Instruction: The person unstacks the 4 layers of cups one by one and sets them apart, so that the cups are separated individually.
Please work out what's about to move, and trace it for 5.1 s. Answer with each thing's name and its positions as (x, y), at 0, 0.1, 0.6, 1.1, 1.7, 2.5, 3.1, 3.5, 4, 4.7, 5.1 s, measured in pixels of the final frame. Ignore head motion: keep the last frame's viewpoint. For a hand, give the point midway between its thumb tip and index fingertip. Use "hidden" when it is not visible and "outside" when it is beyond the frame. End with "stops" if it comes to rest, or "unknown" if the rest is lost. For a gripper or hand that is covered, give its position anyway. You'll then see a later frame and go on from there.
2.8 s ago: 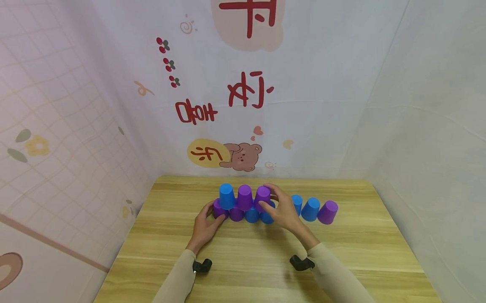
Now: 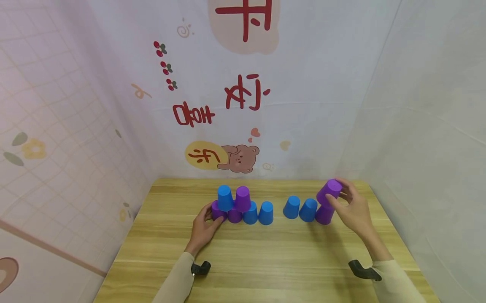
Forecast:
purple plastic cup: (329, 192) (332, 193) (346, 194) (350, 198) (347, 210) (342, 216) stops
right hand: (333, 189) (336, 189) (352, 190) (357, 194) (351, 207) (346, 214) (347, 214) (346, 213) (345, 211) (345, 201) (326, 194)

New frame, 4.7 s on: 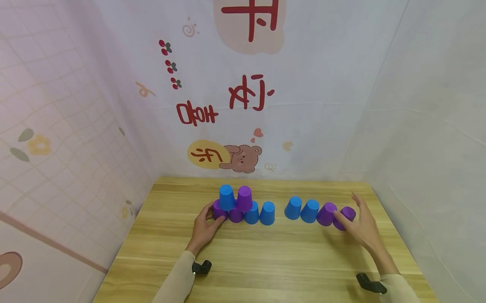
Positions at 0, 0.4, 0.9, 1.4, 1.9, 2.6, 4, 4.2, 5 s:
purple plastic cup: (245, 199) (245, 199) (245, 199) (245, 199) (245, 199) (245, 199) (244, 198) (245, 197) (262, 195)
right hand: (347, 203) (329, 196) (301, 193) (279, 193) (259, 193) (248, 195) (242, 194) (243, 194) (261, 190)

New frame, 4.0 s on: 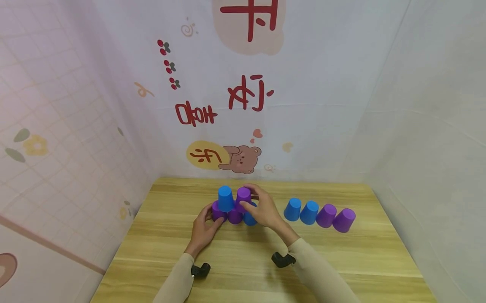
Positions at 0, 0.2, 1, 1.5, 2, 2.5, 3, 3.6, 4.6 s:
purple plastic cup: (243, 199) (244, 198) (262, 196) (286, 197) (299, 201) (298, 217) (295, 224) stops
right hand: (241, 195) (242, 195) (261, 192) (287, 193) (301, 198) (299, 214) (297, 221) stops

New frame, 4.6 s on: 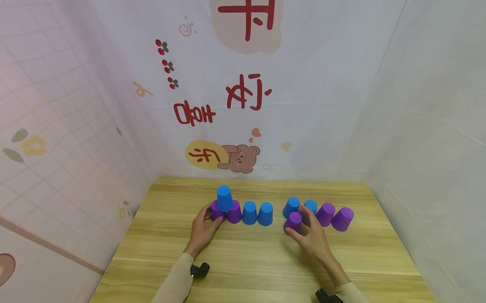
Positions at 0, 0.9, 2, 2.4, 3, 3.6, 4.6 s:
right hand: (295, 220) (290, 207) (250, 195) (238, 194) (227, 193) stops

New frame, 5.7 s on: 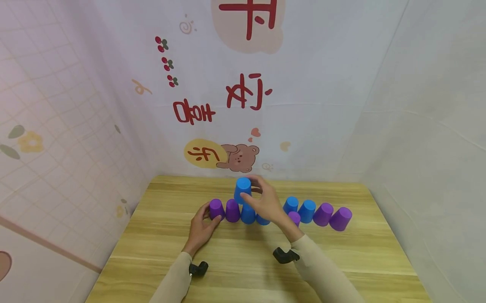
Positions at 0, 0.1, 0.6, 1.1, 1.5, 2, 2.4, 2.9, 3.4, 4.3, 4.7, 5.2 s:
blue plastic cup: (243, 190) (245, 190) (260, 188) (281, 192) (295, 195) (313, 203) (318, 208) (313, 219) (311, 225) stops
right hand: (243, 186) (244, 186) (262, 185) (283, 189) (299, 193) (318, 201) (322, 207) (318, 217) (314, 223) stops

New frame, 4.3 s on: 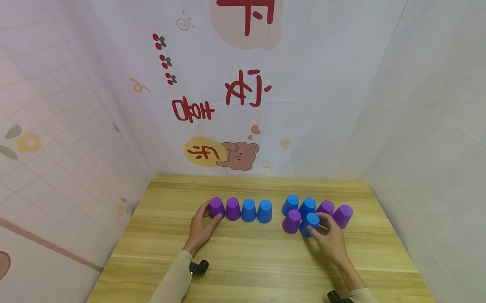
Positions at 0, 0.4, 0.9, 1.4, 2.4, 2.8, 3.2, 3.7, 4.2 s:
right hand: (313, 223) (313, 224) (312, 224) (312, 222) (310, 207) (290, 202) (272, 201) (264, 203) (264, 207)

